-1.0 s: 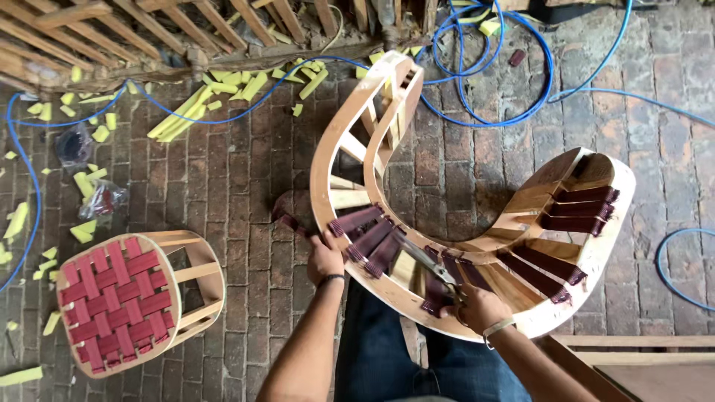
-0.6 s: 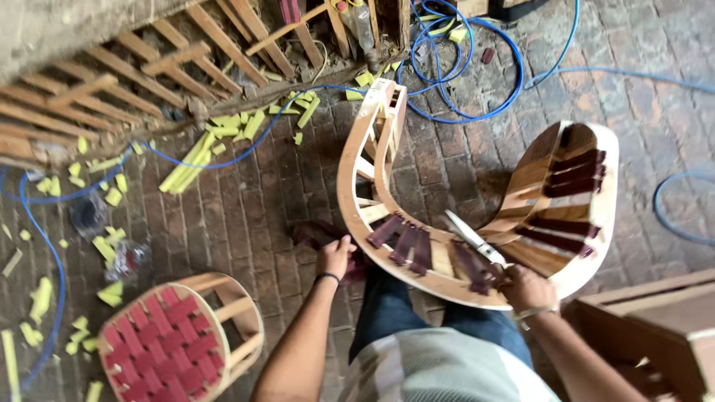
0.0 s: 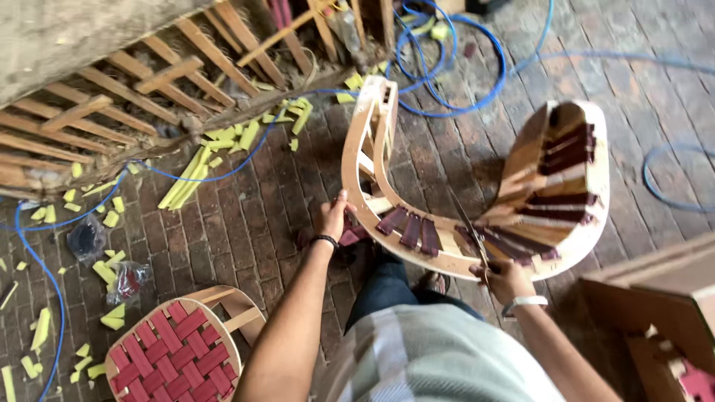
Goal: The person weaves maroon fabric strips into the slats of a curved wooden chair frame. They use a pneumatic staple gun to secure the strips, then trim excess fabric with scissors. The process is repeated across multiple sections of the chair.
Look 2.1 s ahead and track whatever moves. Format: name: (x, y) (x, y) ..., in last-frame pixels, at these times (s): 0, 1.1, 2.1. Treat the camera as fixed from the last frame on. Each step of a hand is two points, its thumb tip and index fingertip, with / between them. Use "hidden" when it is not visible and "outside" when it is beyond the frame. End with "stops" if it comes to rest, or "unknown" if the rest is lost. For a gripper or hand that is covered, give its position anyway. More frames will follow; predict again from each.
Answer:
metal scissors with brass handles: (478, 246) (313, 59) outside
curved wooden chair frame: (458, 243) (428, 217) (428, 217)
bunch of maroon fabric strips: (341, 237) (286, 146) (291, 164)
left hand: (345, 191)/(353, 211) (281, 106)/(293, 125) (325, 166)/(328, 164)
right hand: (471, 268)/(479, 273) (310, 71)/(318, 75) outside

